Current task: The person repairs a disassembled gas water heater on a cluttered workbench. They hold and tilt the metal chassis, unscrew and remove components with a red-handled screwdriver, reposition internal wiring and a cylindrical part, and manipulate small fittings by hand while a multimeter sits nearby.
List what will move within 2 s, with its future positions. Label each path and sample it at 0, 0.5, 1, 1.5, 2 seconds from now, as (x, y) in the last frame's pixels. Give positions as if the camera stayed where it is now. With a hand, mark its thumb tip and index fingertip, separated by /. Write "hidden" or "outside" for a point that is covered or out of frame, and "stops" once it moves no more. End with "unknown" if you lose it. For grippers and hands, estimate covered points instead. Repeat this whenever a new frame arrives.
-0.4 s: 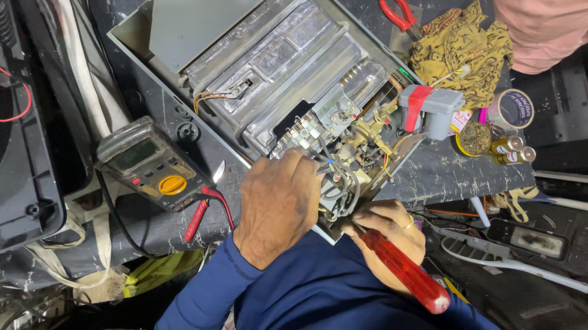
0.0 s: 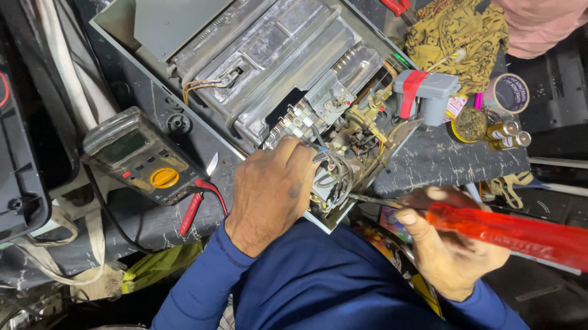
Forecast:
red-handled screwdriver: (459, 220) (531, 199) (431, 151) (418, 136) (418, 136)
grey wired component with metal mounting plate: (324, 183) (329, 183) (324, 181) (331, 185) (332, 164)
left hand: (312, 168)/(309, 154) (317, 196)/(327, 163) (300, 185)/(318, 164) (311, 181)/(326, 160) (307, 179)/(296, 136)
right hand: (403, 209)/(434, 197) (507, 195)/(532, 177) (426, 154)/(449, 143) (374, 197)/(396, 157) (337, 188)/(351, 159)

